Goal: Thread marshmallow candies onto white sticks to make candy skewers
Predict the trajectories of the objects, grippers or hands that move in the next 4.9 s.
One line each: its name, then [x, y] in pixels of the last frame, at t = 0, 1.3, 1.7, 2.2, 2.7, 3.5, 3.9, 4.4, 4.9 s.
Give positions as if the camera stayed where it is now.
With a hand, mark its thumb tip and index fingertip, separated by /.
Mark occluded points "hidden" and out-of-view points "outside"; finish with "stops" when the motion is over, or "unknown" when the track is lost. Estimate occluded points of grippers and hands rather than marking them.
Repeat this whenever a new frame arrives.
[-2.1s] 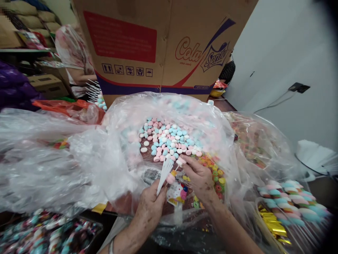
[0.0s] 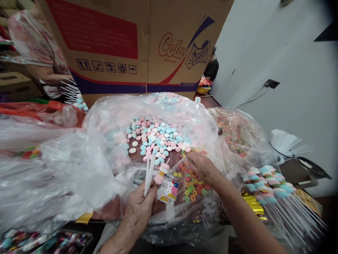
bunch of white sticks: [149, 174] [155, 176] [156, 177] [154, 176] [139, 175] [141, 175] stops
candy skewer on a white stick: [161, 176] [164, 177] [165, 178] [162, 180] [155, 172] stops
pink and white marshmallow: [164, 168] [168, 170] [169, 171] [165, 175] [156, 167] stops
orange and green gummy ring: hidden [178, 161] [174, 162] [167, 161] [160, 160] stops
left hand: [156, 186]/[159, 189] [158, 187]/[162, 189] [158, 188]/[162, 192] [157, 187]/[156, 199] [155, 182]/[152, 194] [154, 183]/[151, 197] [154, 184]/[152, 197] [155, 184]/[153, 194] [154, 185]/[153, 190]
right hand: [190, 163]/[187, 165] [179, 160]/[179, 159] [175, 161]/[173, 160] [168, 174]/[163, 172] [168, 158]/[164, 160] [171, 159]/[168, 161] [175, 157]/[172, 159] [171, 157]/[166, 158] [171, 159]/[167, 160]

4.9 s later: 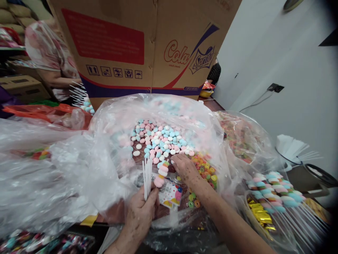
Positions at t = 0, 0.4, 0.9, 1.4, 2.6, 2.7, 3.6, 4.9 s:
bunch of white sticks: [147, 178] [148, 178] [148, 178] [148, 178] [154, 179] [156, 178] [157, 177] hidden
candy skewer on a white stick: [161, 176] [161, 176] [162, 176] [162, 176] [166, 178] [166, 178] [167, 178] [198, 168]
pink and white marshmallow: [163, 171] [164, 171] [164, 171] [164, 171] [168, 173] [169, 173] [169, 173] [200, 167]
orange and green gummy ring: [166, 164] [166, 164] [167, 164] [166, 164] [172, 167] [173, 168] [172, 168] [202, 162]
blue and white marshmallow: [173, 162] [174, 162] [173, 165] [173, 167] [179, 158] [180, 159] [175, 163] [203, 157]
left hand: [158, 189]/[158, 194] [159, 188]/[159, 189] [159, 188]/[158, 193] [158, 187]/[158, 192] [161, 189]/[164, 186] [162, 190]/[165, 187] [160, 191]/[163, 191] unknown
right hand: [175, 162]/[171, 164] [176, 162]/[171, 163] [175, 164]/[171, 166] [176, 164]/[173, 166] [178, 158]/[174, 154] [180, 157]/[176, 154] [176, 164]/[170, 158] [198, 168]/[201, 149]

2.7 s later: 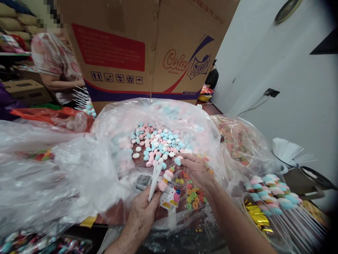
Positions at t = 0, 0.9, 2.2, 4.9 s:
candy skewer on a white stick: [165, 180] [166, 179] [195, 170] hidden
pink and white marshmallow: [168, 175] [168, 175] [197, 168] hidden
orange and green gummy ring: [172, 170] [171, 170] [200, 164] hidden
blue and white marshmallow: [178, 161] [174, 165] [201, 159] hidden
right hand: [179, 159]/[175, 156] [175, 165]/[169, 160] [196, 170]/[198, 151] unknown

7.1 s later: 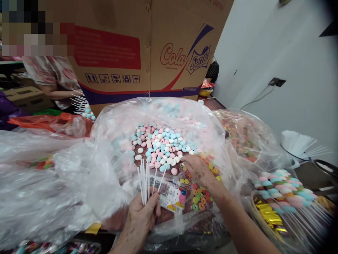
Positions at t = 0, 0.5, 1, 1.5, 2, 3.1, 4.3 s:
pink and white marshmallow: hidden [186, 164] [180, 173] [179, 174] hidden hidden hidden
left hand: [159, 191]/[158, 194] [160, 191]/[159, 195] [160, 191]/[159, 197] [160, 192]/[159, 202] [160, 192]/[159, 196] [161, 193]/[160, 197] [159, 193]/[158, 194]
right hand: [185, 162]/[180, 163] [188, 163]/[182, 161] [185, 167]/[180, 169] [179, 173]/[178, 176] [174, 169]/[174, 173] [181, 171]/[178, 175] [178, 162]/[173, 162]

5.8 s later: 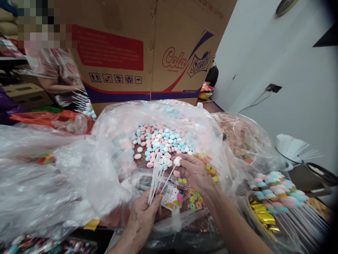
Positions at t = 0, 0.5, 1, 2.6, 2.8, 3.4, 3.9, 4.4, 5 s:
pink and white marshmallow: [178, 162] [175, 162] [173, 165] hidden [163, 184] [163, 184] [162, 184] [165, 185] [168, 186]
right hand: [178, 160]/[176, 157] [176, 161]/[172, 157] [174, 165]/[168, 160] [187, 162]/[186, 167] [184, 160]/[186, 166] [185, 167]/[187, 172] [182, 168]/[183, 173] [183, 171]/[182, 173] [178, 167]/[180, 165]

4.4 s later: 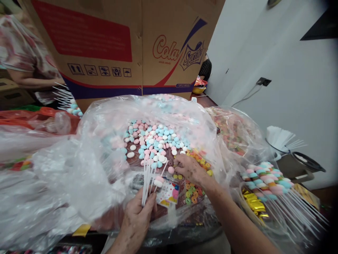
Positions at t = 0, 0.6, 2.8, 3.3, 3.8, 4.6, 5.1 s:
bunch of white sticks: [150, 184] [155, 183] [143, 182] stops
yellow gummy ring: [176, 162] [173, 161] [158, 170] stops
white marshmallow: hidden hidden [168, 161] [166, 165] [164, 169] stops
right hand: [177, 167]/[176, 169] [172, 164]/[174, 162] [174, 155]/[168, 155] [161, 172]/[160, 176] [169, 164]/[163, 163] [167, 169]/[163, 171] [167, 170]/[163, 172]

